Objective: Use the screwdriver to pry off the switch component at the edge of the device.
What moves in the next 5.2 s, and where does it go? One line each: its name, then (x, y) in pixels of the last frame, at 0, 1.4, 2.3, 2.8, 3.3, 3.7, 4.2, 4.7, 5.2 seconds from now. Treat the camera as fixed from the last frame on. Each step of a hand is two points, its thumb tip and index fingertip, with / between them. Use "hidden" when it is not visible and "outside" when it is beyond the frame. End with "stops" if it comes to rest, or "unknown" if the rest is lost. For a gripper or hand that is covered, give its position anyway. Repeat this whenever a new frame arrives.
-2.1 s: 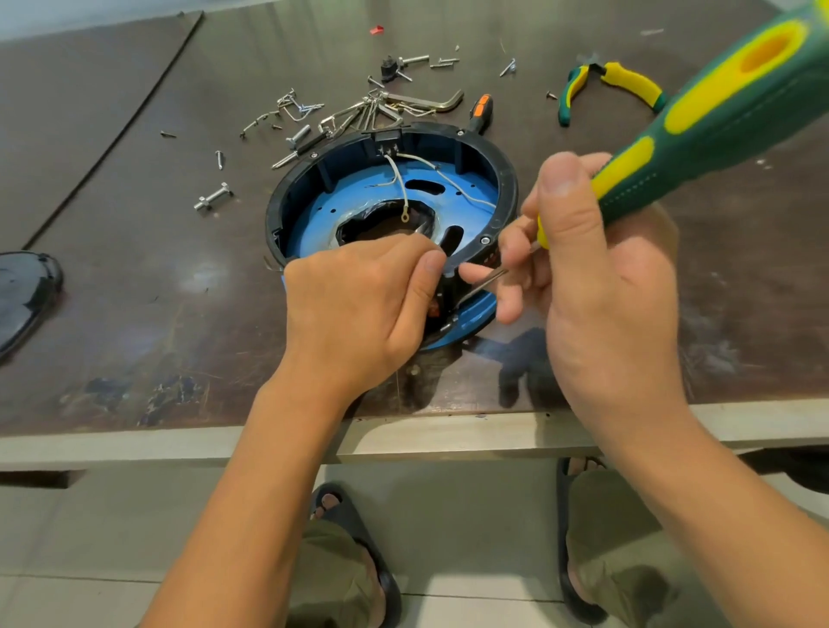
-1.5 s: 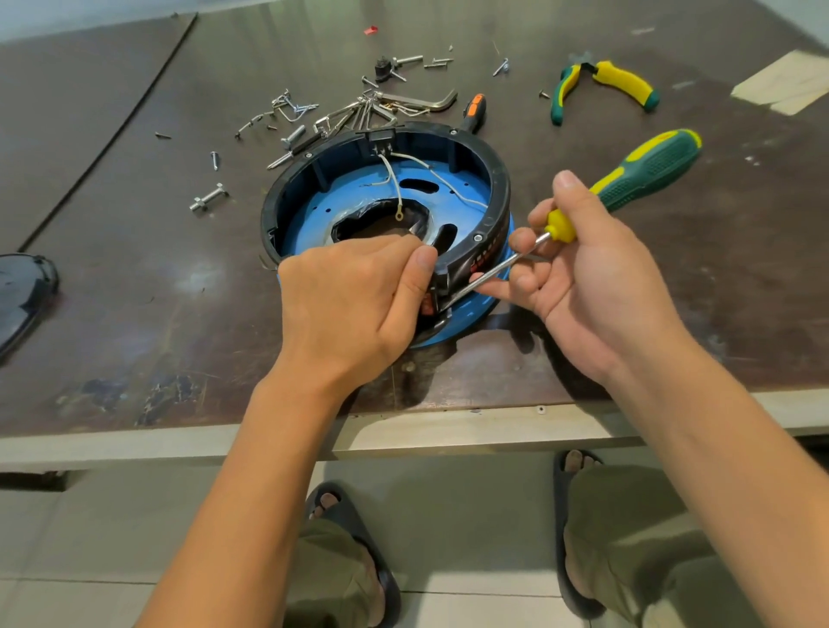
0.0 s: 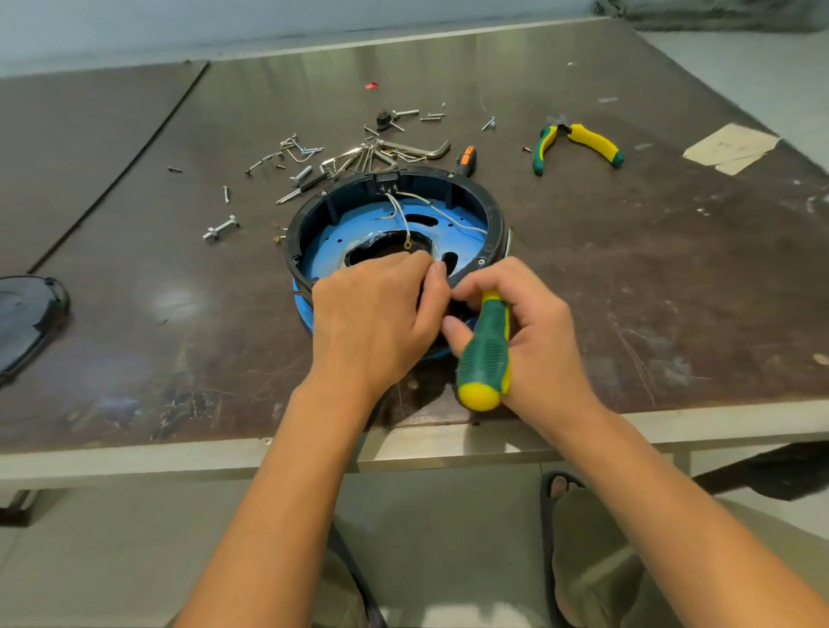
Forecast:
green and yellow flathead screwdriver: (488, 339) (656, 242) (642, 245) (623, 236) (593, 245) (585, 258) (593, 254) (630, 270) (610, 246)
left hand: (435, 258)/(416, 297) (443, 290)/(432, 255) (432, 295)/(432, 260) (434, 299)/(430, 263) (443, 314)/(430, 264) (441, 302)/(432, 269) (443, 308)/(436, 274) (419, 277)/(437, 267) (419, 277)/(437, 269)
right hand: (443, 327)/(458, 301) (607, 195)/(600, 177) (577, 241)/(557, 249) (566, 229)/(545, 254) (548, 237)/(538, 256) (540, 243)/(536, 264) (555, 220)/(537, 257) (551, 230)/(528, 279) (546, 219)/(532, 266)

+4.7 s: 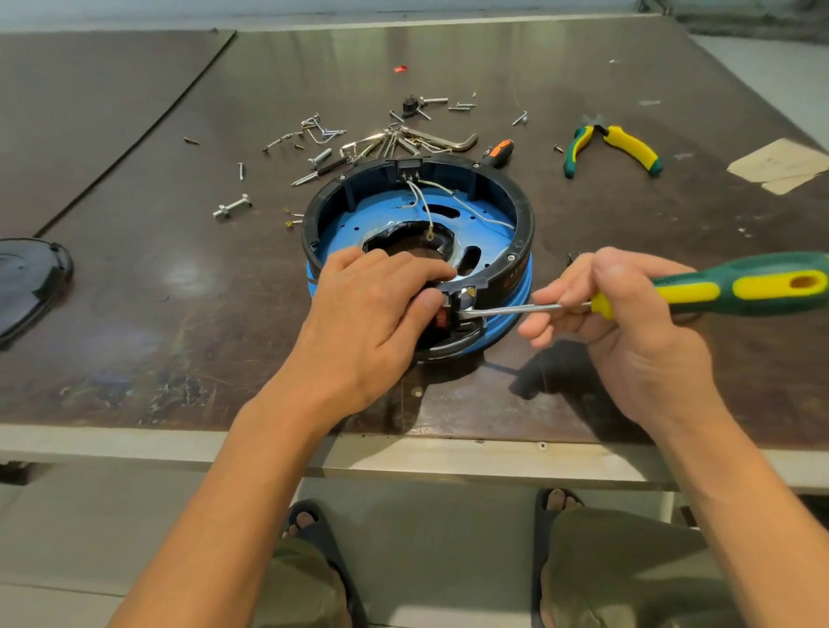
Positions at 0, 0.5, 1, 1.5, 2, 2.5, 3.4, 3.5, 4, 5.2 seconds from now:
green and yellow flathead screwdriver: (674, 295) (651, 265) (631, 269) (648, 284) (595, 286) (609, 276) (688, 277) (686, 274) (732, 258) (687, 282)
round blue and black appliance base: (418, 256) (419, 254) (418, 254) (420, 256) (419, 256) (420, 257) (418, 249) (418, 248) (415, 225) (421, 237)
left hand: (435, 280)/(455, 269) (435, 279)/(455, 271) (436, 278)/(452, 272) (436, 276)/(454, 277) (437, 273)/(449, 284) (439, 276)/(446, 289) (445, 260)/(447, 275) (446, 263)/(447, 270) (424, 286)/(437, 241) (476, 284)/(459, 248)
right hand: (587, 242)/(555, 293) (580, 228)/(561, 279) (573, 236)/(563, 280) (561, 247)/(532, 298) (542, 254)/(534, 289) (553, 242)/(540, 280) (638, 222)/(621, 267) (643, 216)/(613, 258) (705, 189)/(663, 234) (634, 211)/(619, 206)

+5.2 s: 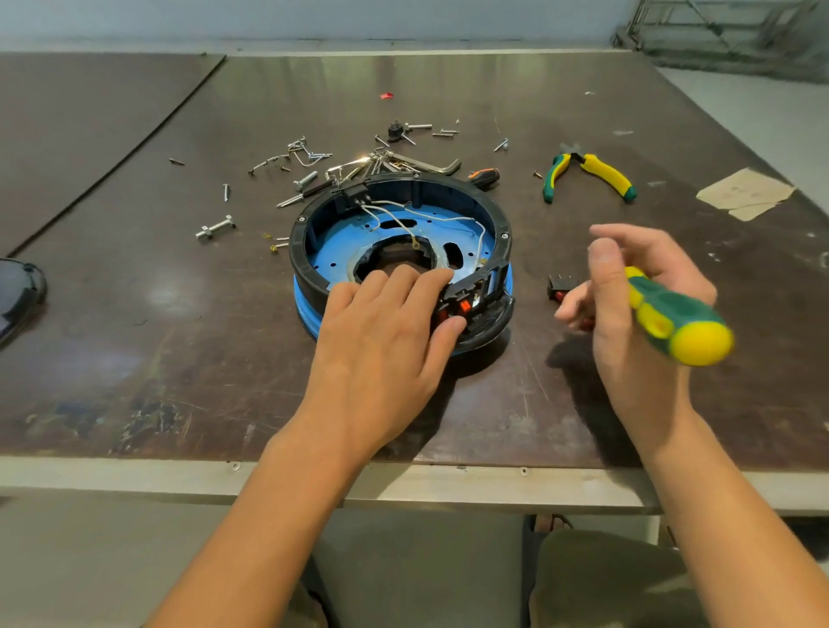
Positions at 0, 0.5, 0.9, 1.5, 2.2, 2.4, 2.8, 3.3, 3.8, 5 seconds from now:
green and yellow flathead screwdriver: (658, 308) (701, 287) (671, 292) (652, 306) (655, 307) (653, 308) (639, 292) (617, 288) (642, 298) (634, 295)
round blue and black appliance base: (402, 263) (392, 271) (393, 271) (401, 279) (404, 283) (404, 282) stops
left hand: (456, 309)/(440, 273) (443, 314)/(428, 284) (430, 309)/(429, 280) (425, 318)/(431, 285) (425, 319)/(433, 289) (423, 321)/(434, 290) (422, 327)/(435, 294) stops
right hand: (606, 240)/(592, 235) (645, 243)/(623, 264) (615, 246)/(554, 278) (575, 278)/(533, 310) (585, 273)/(546, 303) (580, 276)/(536, 310) (577, 261)/(539, 306) (561, 259)/(542, 303) (576, 263)/(547, 311) (567, 263)/(540, 314)

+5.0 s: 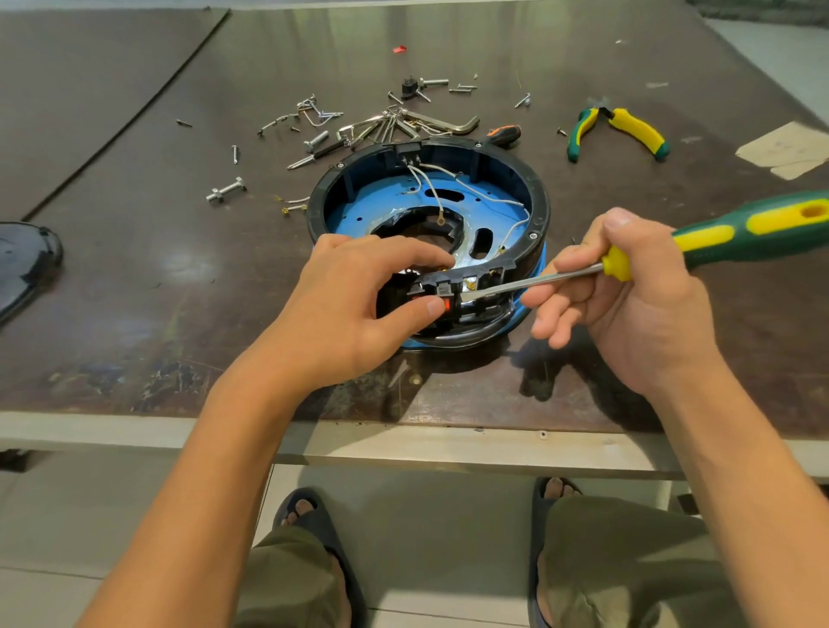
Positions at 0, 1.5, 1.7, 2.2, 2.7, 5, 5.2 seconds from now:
green and yellow flathead screwdriver: (674, 249) (668, 284) (648, 255) (660, 263) (615, 263) (527, 314) (526, 316)
black and red rocker switch: (447, 300) (447, 300) (447, 300) (447, 300) (447, 300) (475, 282) (475, 283)
left hand: (443, 294)/(459, 255) (446, 295)/(458, 258) (444, 296)/(457, 258) (448, 296)/(459, 256) (448, 283)/(458, 258) (464, 265)/(457, 245) (441, 306)/(447, 255)
right hand: (599, 216)/(569, 270) (573, 245)/(543, 298) (568, 239)/(548, 287) (580, 238)/(559, 281) (555, 247)/(537, 277) (468, 291)/(489, 283) (464, 293)/(492, 286)

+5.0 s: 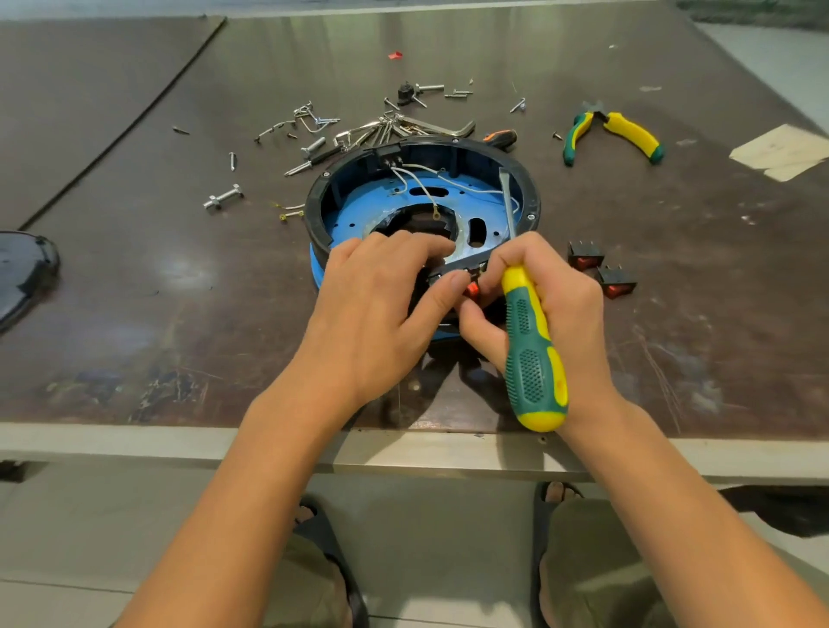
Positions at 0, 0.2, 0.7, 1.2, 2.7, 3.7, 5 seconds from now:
green and yellow flathead screwdriver: (525, 317) (524, 320) (591, 288) (722, 238) (690, 251) (642, 245) (640, 239)
black and red rocker switch: (473, 286) (472, 287) (537, 253) (585, 252) stops
left hand: (461, 270)/(454, 250) (439, 310)/(444, 259) (450, 293)/(441, 245) (448, 288)/(451, 254) (444, 287)/(440, 251) (449, 295)/(442, 253) (458, 304)/(450, 256)
right hand: (466, 296)/(486, 287) (461, 297)/(490, 291) (531, 265)/(556, 261) (688, 179)/(658, 193) (624, 224)/(645, 254) (586, 211)/(579, 243) (577, 216)/(579, 245)

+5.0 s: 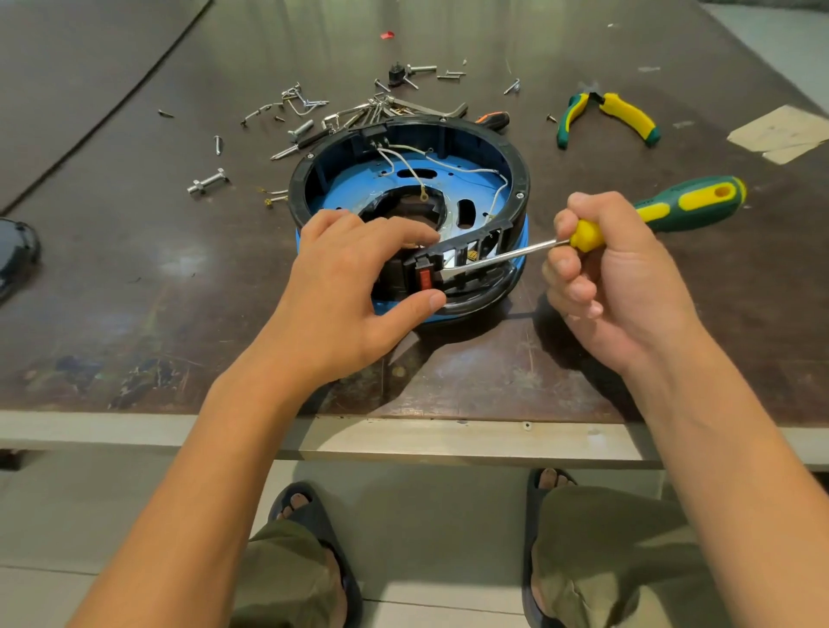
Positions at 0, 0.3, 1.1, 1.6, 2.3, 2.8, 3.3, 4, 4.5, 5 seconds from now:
green and yellow flathead screwdriver: (628, 221) (610, 235) (617, 215) (628, 215) (694, 215) (630, 256) (575, 292) (598, 248) (564, 258) (488, 312)
round blue and black appliance base: (409, 220) (409, 220) (408, 218) (407, 218) (408, 219) (414, 212) (415, 211) (414, 215) (386, 237) (372, 227)
black and red rocker switch: (425, 276) (425, 276) (425, 276) (425, 276) (425, 276) (459, 266) (494, 256) hidden hidden (566, 216)
left hand: (441, 289)/(434, 239) (441, 285)/(434, 241) (439, 285)/(434, 242) (437, 277)/(432, 241) (443, 288)/(427, 226) (463, 283)/(442, 216) (469, 308)/(449, 229) (477, 295)/(444, 258) (439, 320)/(439, 233) (443, 294)/(437, 270)
right hand: (565, 198)/(566, 228) (556, 213)/(557, 235) (563, 189)/(562, 217) (577, 183)/(569, 217) (684, 145)/(630, 172) unknown

